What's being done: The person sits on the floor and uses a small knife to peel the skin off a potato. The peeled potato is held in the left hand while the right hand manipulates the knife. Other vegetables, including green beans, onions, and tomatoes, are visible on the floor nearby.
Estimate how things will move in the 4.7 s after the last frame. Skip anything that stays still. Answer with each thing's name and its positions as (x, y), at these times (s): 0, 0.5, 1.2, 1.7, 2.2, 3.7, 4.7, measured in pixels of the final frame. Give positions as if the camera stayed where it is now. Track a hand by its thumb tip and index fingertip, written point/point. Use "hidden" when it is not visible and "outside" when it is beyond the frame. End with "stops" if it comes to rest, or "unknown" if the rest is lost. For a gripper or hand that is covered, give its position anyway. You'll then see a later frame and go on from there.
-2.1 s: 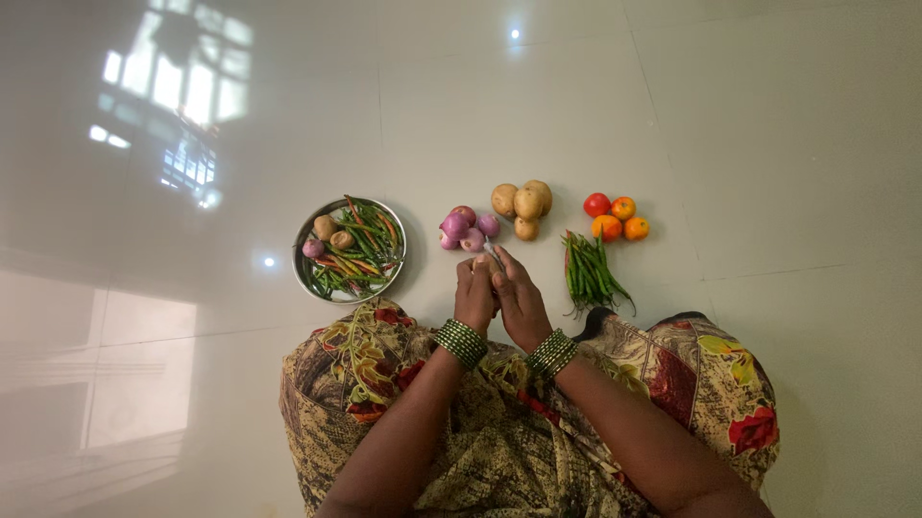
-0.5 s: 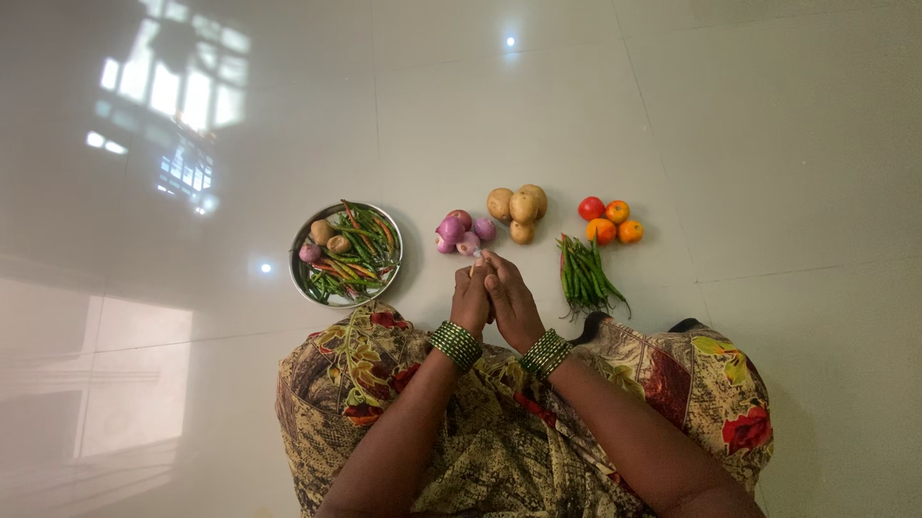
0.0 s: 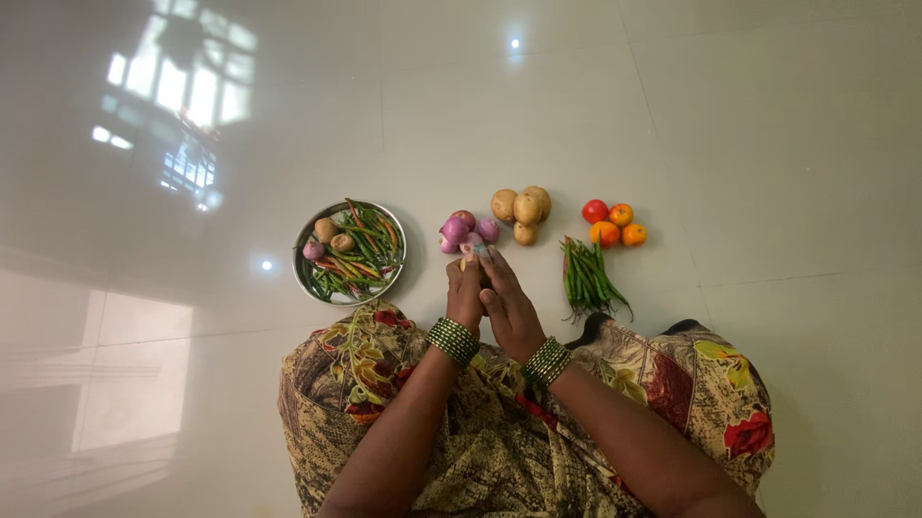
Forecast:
left hand: (468, 254)/(475, 260) (479, 260)/(494, 272) (475, 257)/(488, 273) (463, 249)/(476, 262) (467, 252)/(475, 262) (480, 257)/(479, 263) (487, 261)/(498, 277)

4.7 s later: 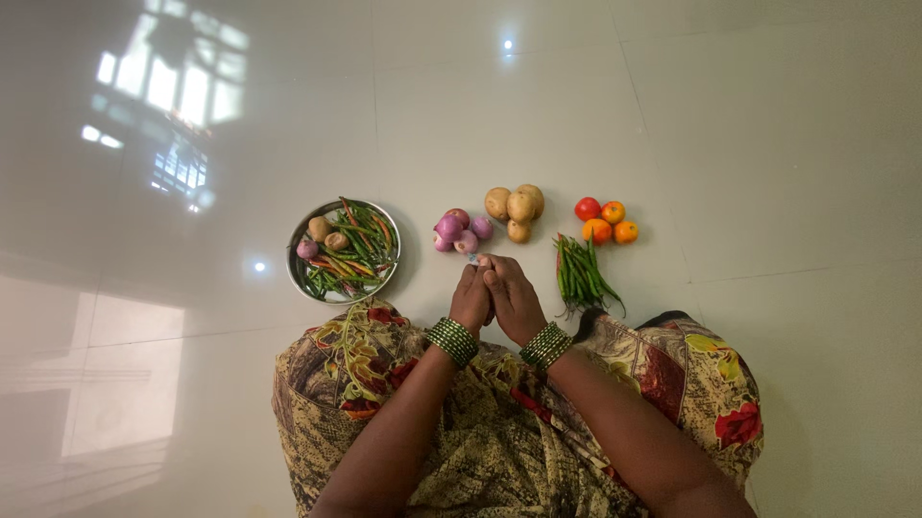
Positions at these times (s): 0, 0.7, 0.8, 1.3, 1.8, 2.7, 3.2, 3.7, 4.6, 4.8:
small potato: hidden (455, 256) (456, 258) (468, 263) (481, 267) hidden hidden (459, 260) hidden hidden
left hand: (483, 259)/(494, 275) (458, 249)/(460, 253) (459, 248)/(468, 256) (481, 258)/(494, 275) (464, 250)/(475, 261) (476, 260)/(487, 274) (479, 258)/(487, 272) (452, 249)/(464, 257) (484, 259)/(493, 276) (483, 259)/(493, 273)
right hand: (489, 273)/(483, 257) (476, 289)/(473, 253) (479, 288)/(475, 252) (490, 274)/(484, 255) (481, 279)/(490, 242) (487, 280)/(484, 249) (489, 277)/(483, 250) (473, 296)/(472, 253) (493, 274)/(486, 252) (491, 275)/(487, 249)

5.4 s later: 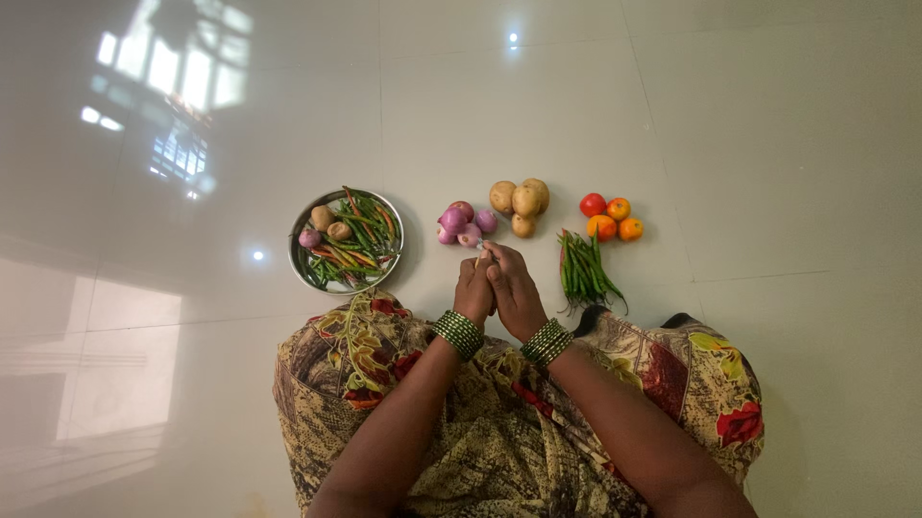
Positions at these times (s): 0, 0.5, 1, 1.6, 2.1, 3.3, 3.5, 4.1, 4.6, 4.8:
left hand: (483, 251)/(492, 266) (475, 248)/(486, 258) (492, 255)/(499, 267) (474, 249)/(481, 257) (466, 247)/(471, 251) (467, 255)/(481, 267) (469, 251)/(480, 265) (465, 249)/(484, 265) (452, 241)/(470, 247) (455, 243)/(473, 245)
right hand: (493, 268)/(488, 243) (488, 276)/(486, 241) (503, 261)/(489, 249) (489, 273)/(493, 237) (485, 279)/(489, 240) (469, 285)/(470, 249) (476, 278)/(477, 245) (509, 257)/(488, 237) (487, 270)/(485, 239) (479, 278)/(487, 237)

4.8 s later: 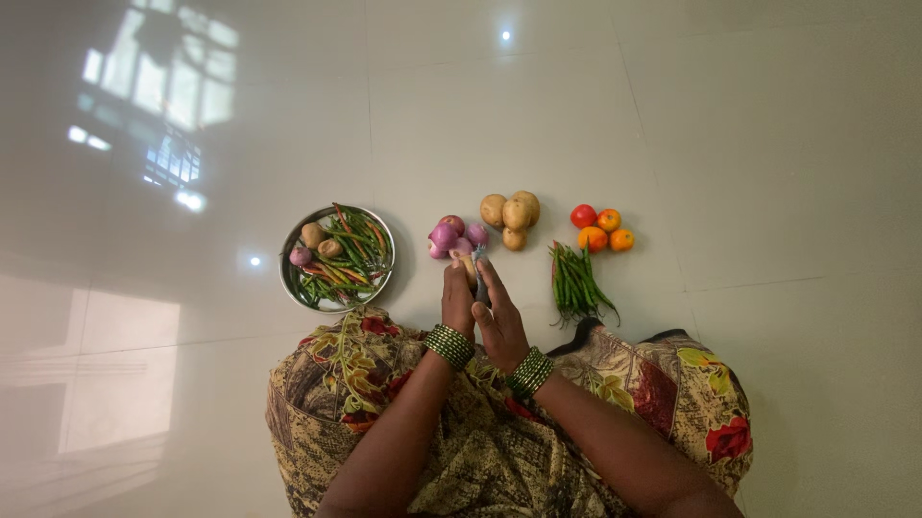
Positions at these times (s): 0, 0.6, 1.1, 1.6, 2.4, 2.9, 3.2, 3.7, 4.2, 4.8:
small potato: (468, 269) (471, 274) (474, 278) (464, 270) hidden hidden (473, 288) (486, 292) (499, 296) hidden
small knife: (480, 269) (484, 268) (486, 271) (476, 276) (484, 284) (483, 277) (476, 279) (482, 292) (485, 289) (488, 286)
left hand: (452, 264)/(470, 265) (474, 273)/(488, 284) (458, 268)/(481, 286) (447, 264)/(475, 269) (497, 302)/(495, 292) (477, 275)/(498, 288) (456, 275)/(484, 288) (490, 287)/(490, 291) (504, 294)/(501, 291) (493, 284)/(490, 297)
right hand: (478, 304)/(485, 260) (502, 281)/(488, 261) (498, 286)/(489, 260) (475, 313)/(483, 268) (494, 293)/(487, 279) (493, 289)/(487, 268) (480, 310)/(485, 273) (483, 319)/(489, 278) (515, 278)/(487, 292) (502, 280)/(487, 277)

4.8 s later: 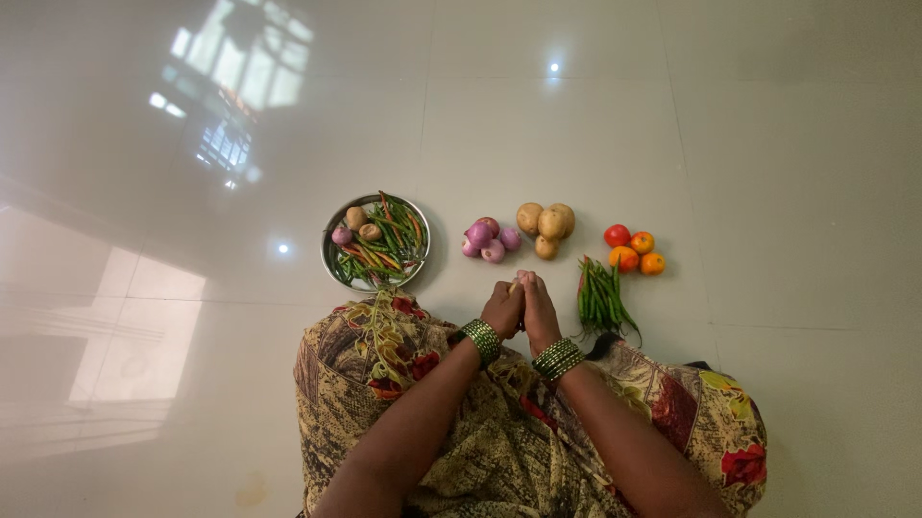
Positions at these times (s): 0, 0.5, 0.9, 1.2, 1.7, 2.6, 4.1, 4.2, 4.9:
small potato: hidden hidden hidden (533, 286) (526, 286) (515, 287) (533, 279) (533, 279) (503, 268)
small knife: (519, 279) hidden hidden hidden hidden (524, 279) (540, 267) (542, 267) (520, 280)
left hand: (522, 280)/(516, 293) (512, 277)/(507, 288) (527, 284)/(522, 284) (534, 291)/(533, 277) (525, 292)/(507, 274) (523, 288)/(514, 277) (532, 282)/(530, 264) (533, 281)/(530, 264) (512, 270)/(499, 259)
right hand: (535, 275)/(518, 272) (517, 286)/(511, 273) (536, 273)/(519, 274) (550, 267)/(535, 262) (514, 286)/(509, 274) (537, 279)/(535, 265) (570, 263)/(534, 258) (573, 262)/(534, 258) (545, 275)/(519, 260)

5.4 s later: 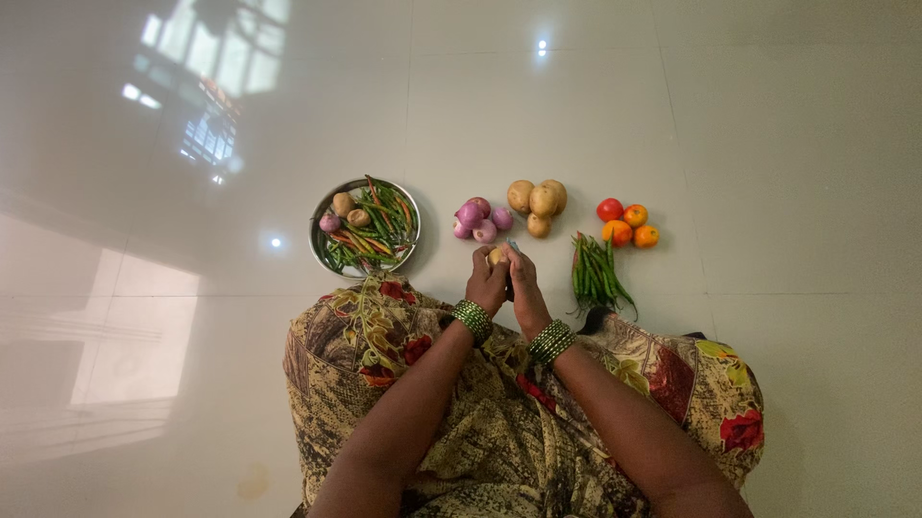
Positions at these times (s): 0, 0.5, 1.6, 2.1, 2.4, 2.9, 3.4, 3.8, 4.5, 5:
small potato: (498, 256) (514, 266) (500, 260) (496, 264) (508, 265) (519, 268) (511, 261) (491, 257) (506, 265) (510, 267)
left hand: (505, 258)/(494, 249) (517, 269)/(512, 256) (504, 262)/(499, 252) (502, 263)/(491, 255) (511, 270)/(505, 258) (519, 268)/(519, 258) (513, 265)/(513, 254) (499, 254)/(490, 251) (514, 266)/(508, 260) (516, 272)/(510, 263)
right hand: (521, 260)/(507, 242) (537, 248)/(511, 249) (515, 259)/(510, 246) (507, 267)/(503, 252) (520, 258)/(511, 251) (545, 245)/(515, 249) (532, 249)/(516, 244) (500, 270)/(504, 248) (518, 256)/(504, 256) (524, 252)/(531, 243)

